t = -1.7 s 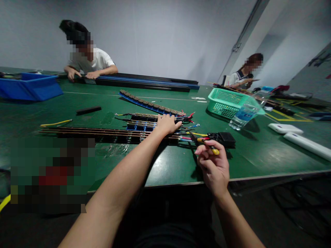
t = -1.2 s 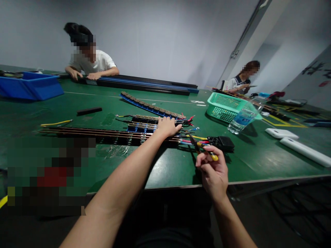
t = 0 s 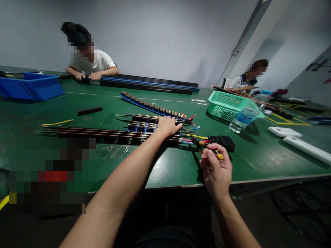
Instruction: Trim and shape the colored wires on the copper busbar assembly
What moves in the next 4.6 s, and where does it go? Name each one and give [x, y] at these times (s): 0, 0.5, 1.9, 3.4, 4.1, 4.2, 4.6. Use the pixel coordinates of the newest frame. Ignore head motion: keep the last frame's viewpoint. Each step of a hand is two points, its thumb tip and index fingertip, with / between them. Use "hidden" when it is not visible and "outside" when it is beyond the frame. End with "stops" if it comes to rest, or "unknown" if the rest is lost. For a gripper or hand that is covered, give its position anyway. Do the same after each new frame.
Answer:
yellow and black needle-nose pliers: [206, 149] [204, 147] [201, 152] [199, 150] [200, 153] [200, 154] [204, 154]
right hand: [207, 150]/[209, 148] [204, 153]/[204, 144] [205, 157]/[199, 149] [190, 159]/[195, 146] [195, 162]/[197, 152] [195, 162]/[196, 153] [204, 160]/[201, 153]

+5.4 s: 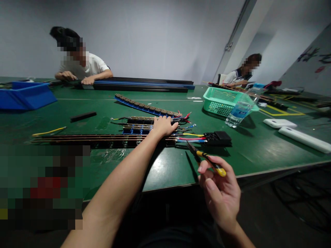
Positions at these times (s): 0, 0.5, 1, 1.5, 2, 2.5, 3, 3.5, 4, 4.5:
yellow and black needle-nose pliers: [204, 159] [201, 160] [195, 161] [195, 165] [190, 164] [199, 150] [194, 160] [194, 155] [186, 153] [198, 152]
left hand: [178, 123]/[170, 119] [178, 122]/[170, 119] [178, 122]/[170, 119] [176, 116]/[171, 115] [134, 107]/[138, 114] [143, 120]/[142, 120] stops
right hand: [206, 177]/[209, 159] [203, 178]/[206, 160] [194, 172]/[198, 159] [193, 178]/[196, 168] [190, 176]/[191, 169] [203, 159]/[208, 147] [189, 167]/[187, 159] [189, 159]/[189, 150] [179, 169]/[168, 165] [197, 147]/[196, 152]

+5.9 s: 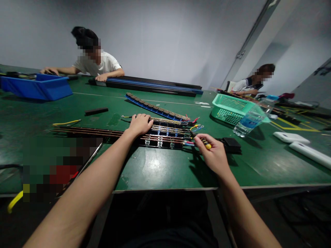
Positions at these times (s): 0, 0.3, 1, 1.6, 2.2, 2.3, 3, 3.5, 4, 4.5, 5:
yellow and black needle-nose pliers: [202, 141] [200, 144] [202, 119] [189, 131] [192, 128] [192, 128] [193, 126] [193, 127] [197, 137] [214, 162] [195, 158]
right hand: [193, 139]/[193, 142] [190, 141]/[191, 142] [210, 101]/[201, 113] [183, 129]/[182, 132] [185, 125]/[183, 128] [185, 125]/[183, 128] [187, 122]/[184, 125] [185, 123]/[183, 125] [198, 128]/[191, 130] [232, 170]/[217, 160] [180, 171]/[178, 162]

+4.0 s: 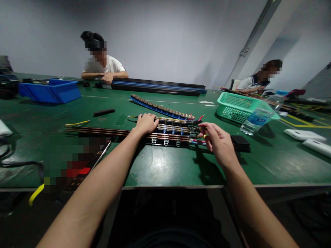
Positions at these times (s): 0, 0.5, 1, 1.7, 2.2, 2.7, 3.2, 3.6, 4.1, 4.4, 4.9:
yellow and black needle-nose pliers: [204, 134] [222, 158] [202, 156] [215, 158] [219, 157] [208, 165] [223, 165] [208, 141] [209, 142] [213, 142] [214, 140]
right hand: [205, 125]/[198, 127] [243, 165]/[226, 157] [187, 168]/[185, 160] [211, 153]/[211, 163] [232, 152]/[223, 157] [199, 166]/[198, 165] [225, 171]/[215, 168] [207, 136]/[200, 136] [225, 140]/[216, 136] [218, 139]/[218, 134] [209, 140]/[217, 131]

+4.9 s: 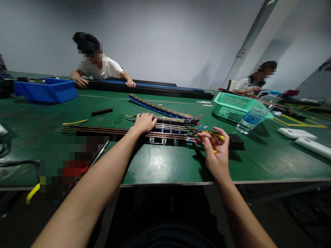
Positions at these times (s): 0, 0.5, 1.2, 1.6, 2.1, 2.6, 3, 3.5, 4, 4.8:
yellow and black needle-nose pliers: [210, 138] [205, 140] [200, 145] [203, 141] [202, 141] [204, 142] [204, 142] [206, 142] [206, 142] [203, 144]
right hand: [205, 138]/[213, 130] [198, 144]/[205, 130] [195, 146]/[192, 141] [198, 144]/[202, 133] [197, 147]/[199, 134] [199, 147]/[201, 136] [200, 148]/[201, 136] [200, 146]/[202, 137] [200, 147]/[201, 138] [198, 148]/[197, 139]

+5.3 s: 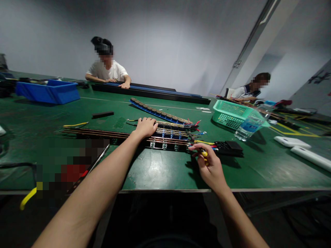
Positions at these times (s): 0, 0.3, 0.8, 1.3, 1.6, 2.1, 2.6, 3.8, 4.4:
yellow and black needle-nose pliers: [202, 152] [202, 151] [201, 153] [202, 153] [201, 153] [208, 147] [225, 165] [212, 138] [209, 138]
right hand: [198, 155]/[194, 147] [199, 153]/[194, 147] [199, 154]/[194, 149] [199, 154]/[194, 148] [198, 154]/[193, 149] [205, 149]/[205, 144] [221, 173]/[228, 161] [208, 144]/[210, 131] [208, 145]/[206, 132]

